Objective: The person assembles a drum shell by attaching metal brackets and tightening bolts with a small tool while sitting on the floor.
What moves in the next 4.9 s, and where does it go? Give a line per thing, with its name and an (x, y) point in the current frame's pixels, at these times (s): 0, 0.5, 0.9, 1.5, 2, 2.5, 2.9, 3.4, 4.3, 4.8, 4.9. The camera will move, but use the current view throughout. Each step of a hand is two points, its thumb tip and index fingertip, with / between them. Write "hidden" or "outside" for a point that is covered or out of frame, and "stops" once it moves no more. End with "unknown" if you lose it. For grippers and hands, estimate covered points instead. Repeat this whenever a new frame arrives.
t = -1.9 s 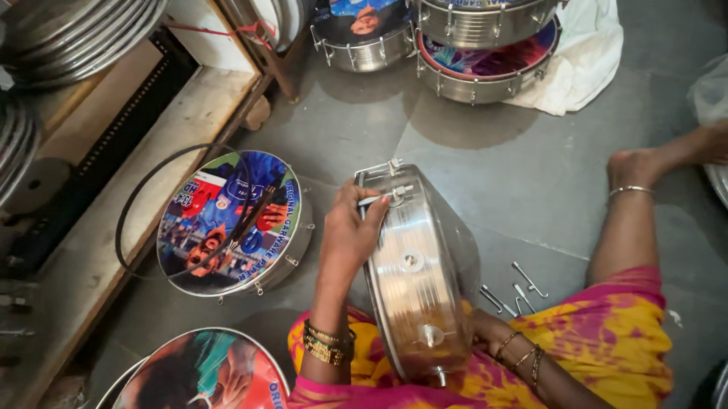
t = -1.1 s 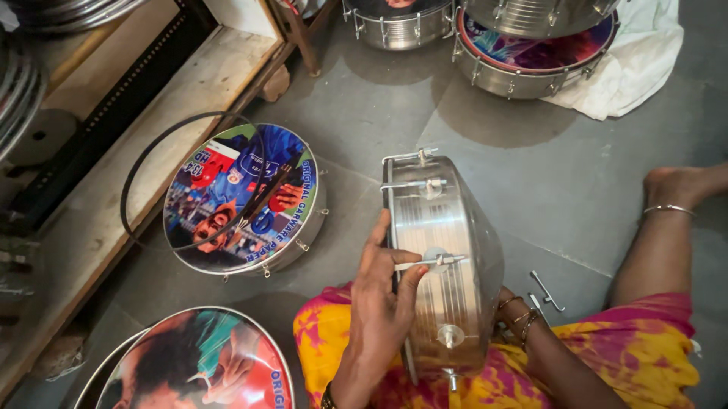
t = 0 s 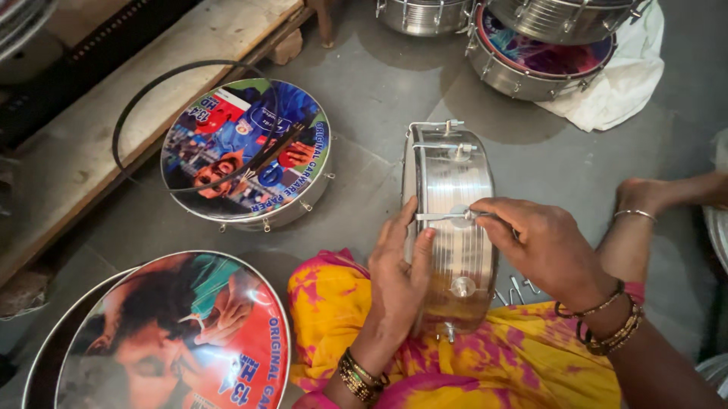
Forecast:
left hand: (427, 228)/(412, 197) (424, 221)/(415, 209) (426, 223)/(411, 200) (433, 223)/(414, 203) (434, 225)/(413, 209) (433, 222)/(410, 207) (432, 224)/(408, 215) stops
right hand: (479, 225)/(476, 204) (485, 258)/(476, 214) (486, 260)/(478, 209) (482, 231)/(491, 210) (487, 239)/(480, 204) (485, 262)/(482, 209) (491, 247)/(485, 199) (486, 224)/(483, 210) (487, 275)/(479, 244) (484, 235)/(484, 207) (483, 228)/(480, 207)

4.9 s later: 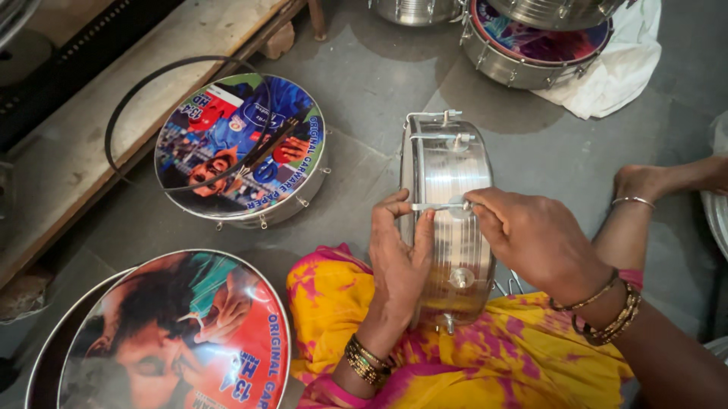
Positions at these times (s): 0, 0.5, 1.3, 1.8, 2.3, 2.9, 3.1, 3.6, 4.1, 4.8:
steel drum shell: (448, 219) (448, 219) (452, 223) (450, 223) (452, 218) (463, 225) (458, 227) (458, 236) (484, 246) (490, 246)
metal hook bolt: (444, 206) (445, 206) (496, 203) (484, 188) (526, 160) (521, 286) stops
metal hook bolt: (440, 136) (440, 136) (440, 136) (440, 136) (440, 136) (440, 136) (446, 143) (455, 168) (489, 185) (498, 184)
left hand: (428, 214)/(405, 207) (428, 214)/(406, 207) (429, 217)/(412, 211) (429, 218)/(416, 210) (431, 214)/(417, 205) (430, 151)/(411, 123) (431, 150)/(426, 136) (435, 178)/(436, 160) (475, 203)/(449, 180) (483, 202)/(459, 178)
right hand: (476, 214)/(472, 193) (479, 220)/(482, 194) (517, 209)/(515, 187) (498, 184)/(487, 169) (524, 175)/(520, 158) (516, 226)/(514, 212) (523, 174)/(514, 157) (482, 173)/(472, 156) (522, 197)/(516, 174) (554, 254)/(530, 213)

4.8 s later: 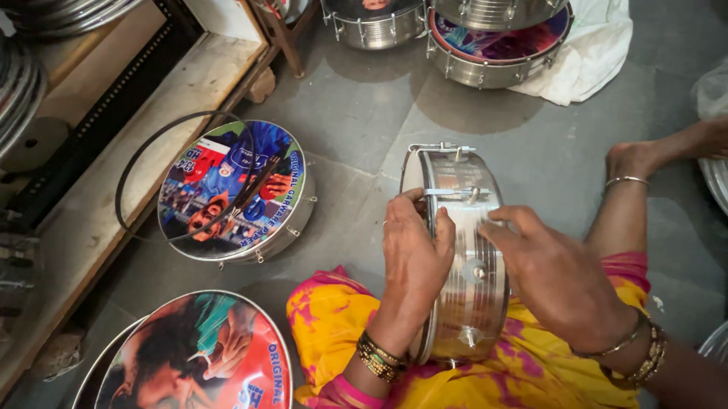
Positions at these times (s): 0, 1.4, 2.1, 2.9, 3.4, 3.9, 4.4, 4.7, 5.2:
steel drum shell: (457, 252) (453, 258) (452, 258) (451, 246) (448, 248) (456, 245) (432, 220) (441, 240) (438, 239)
metal hook bolt: (454, 192) (447, 194) (480, 186) (509, 155) hidden hidden hidden hidden hidden
metal hook bolt: (441, 148) (441, 148) (441, 148) (441, 148) (441, 148) (441, 148) (441, 148) (459, 218) (446, 220)
small steel wrench: hidden hidden hidden hidden hidden hidden (498, 253) (510, 265) (544, 215)
left hand: (442, 211)/(418, 193) (431, 213)/(408, 199) (424, 214)/(417, 186) (427, 214)/(427, 185) (409, 206)/(396, 175) (419, 200)/(414, 173) (422, 253)/(394, 210) (446, 215)/(444, 204) (441, 223)/(432, 213)
right hand: (514, 252)/(483, 216) (476, 200)/(470, 182) (494, 192)/(492, 176) (502, 174)/(505, 155) (502, 287)/(488, 275) (456, 292)/(442, 291) (477, 206)/(465, 187) (478, 206)/(465, 189) (572, 136)/(570, 109)

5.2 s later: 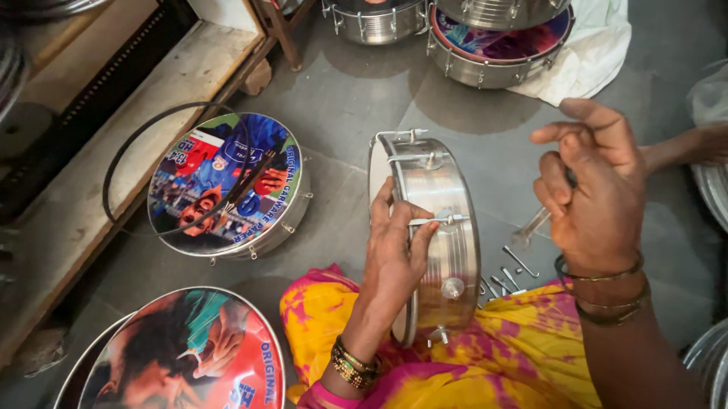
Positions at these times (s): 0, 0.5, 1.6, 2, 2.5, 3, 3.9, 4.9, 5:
steel drum shell: (430, 239) (416, 235) (400, 249) (405, 241) (414, 234) (404, 223) (404, 219) (409, 229) (409, 228)
metal hook bolt: (438, 220) (414, 222) (397, 232) (401, 224) (405, 224) (397, 221) (408, 221) (403, 227) (410, 228)
small steel wrench: (539, 219) (463, 195) (452, 185) (467, 203) (487, 227) (462, 221) (468, 226) hidden hidden
left hand: (434, 222)/(424, 212) (431, 222)/(418, 213) (418, 223)/(399, 210) (411, 224)/(397, 214) (406, 231)/(381, 198) (405, 232)/(378, 196) (417, 263)/(369, 222) (405, 257)/(367, 219) (400, 258)/(366, 219)
right hand: (573, 138)/(572, 110) (491, 106)/(487, 78) (415, 115)/(408, 113) (495, 203)/(488, 199) (454, 224)/(443, 212) (442, 232)/(437, 218) (447, 239)/(440, 204) (455, 277)/(435, 214) (466, 300)/(434, 246)

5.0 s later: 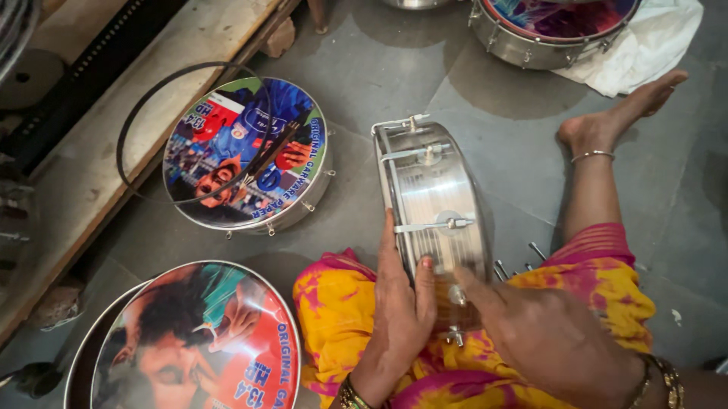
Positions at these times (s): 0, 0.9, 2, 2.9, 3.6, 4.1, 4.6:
metal hook bolt: (433, 226) (433, 226) (438, 232) (474, 216) (473, 208) (402, 211) (504, 220)
left hand: (423, 259)/(388, 214) (429, 260)/(396, 225) (432, 259)/(391, 218) (412, 264)/(388, 222) (408, 280)/(432, 226) (418, 277)/(438, 231) (418, 260)/(404, 216)
right hand: (489, 309)/(460, 248) (495, 308)/(473, 261) (483, 244)/(473, 202) (505, 218)/(510, 205) (501, 201)/(498, 184) (415, 220)/(391, 194) (506, 222)/(501, 211)

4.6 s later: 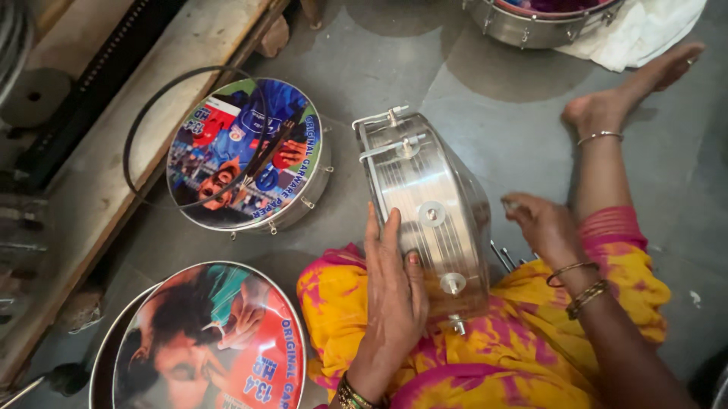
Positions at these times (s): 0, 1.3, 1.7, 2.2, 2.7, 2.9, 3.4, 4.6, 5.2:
steel drum shell: (427, 218) (453, 256) (457, 258) (456, 258) (453, 260) (449, 257) (446, 243) (429, 179) (442, 167)
metal hook bolt: (391, 145) (455, 196) (460, 201) (458, 202) (454, 205) (449, 199) hidden (439, 205) (468, 191)
left hand: (409, 254)/(392, 210) (442, 210)/(441, 178) (449, 216)/(449, 183) (448, 216)/(449, 184) (443, 220)/(441, 186) (438, 214)/(437, 184) (414, 123)/(383, 86) (408, 127)/(400, 121) (428, 120)/(418, 102)
right hand: (511, 207)/(505, 197) (477, 198)/(466, 177) (485, 204)/(480, 180) (488, 203)/(490, 178) (483, 202)/(474, 174) (481, 195)/(469, 176) (460, 182)/(449, 154) (482, 202)/(467, 184) (505, 241)/(476, 206)

